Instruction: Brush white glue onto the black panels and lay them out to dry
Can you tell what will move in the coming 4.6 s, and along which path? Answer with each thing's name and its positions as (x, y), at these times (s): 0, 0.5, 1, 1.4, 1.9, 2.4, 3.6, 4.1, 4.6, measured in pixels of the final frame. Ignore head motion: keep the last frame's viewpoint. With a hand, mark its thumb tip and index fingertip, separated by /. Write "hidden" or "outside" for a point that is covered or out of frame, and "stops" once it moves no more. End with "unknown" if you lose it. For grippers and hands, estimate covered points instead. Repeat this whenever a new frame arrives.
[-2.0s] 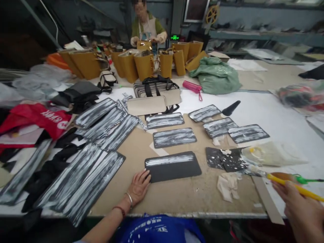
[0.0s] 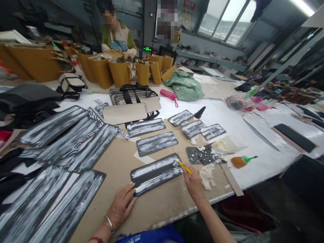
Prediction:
yellow-handled glue brush: (185, 168) (162, 180) (146, 185) (175, 172) (186, 160) (205, 173) (180, 179) (180, 181) (185, 178)
left hand: (134, 198)/(136, 190) (134, 197)/(136, 190) (133, 197)/(135, 190) (133, 197)/(135, 191) (135, 197)/(136, 190) (135, 197)/(137, 190) (131, 176)/(133, 173) unknown
right hand: (184, 171)/(182, 165) (163, 185)/(157, 177) (149, 187)/(147, 182) (177, 172)/(176, 170) (190, 158)/(188, 158) (205, 172)/(203, 172) (184, 178)/(182, 178) (184, 179)/(181, 178) (188, 178)/(184, 177)

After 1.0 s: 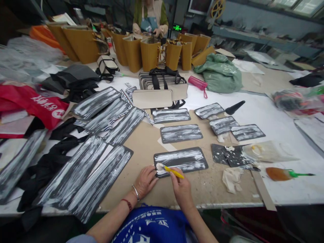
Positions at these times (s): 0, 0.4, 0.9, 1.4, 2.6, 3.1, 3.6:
yellow-handled glue brush: (171, 171) (200, 166) (213, 157) (234, 176) (204, 174) (204, 176) (210, 175)
left hand: (156, 178)/(158, 172) (156, 178)/(158, 173) (158, 178)/(159, 173) (158, 178)/(159, 173) (155, 159)/(156, 157) unknown
right hand: (174, 174)/(171, 169) (203, 167)/(201, 164) (218, 156)/(214, 156) (235, 175)/(231, 174) (210, 175)/(205, 174) (210, 175)/(205, 174) (214, 176)/(208, 173)

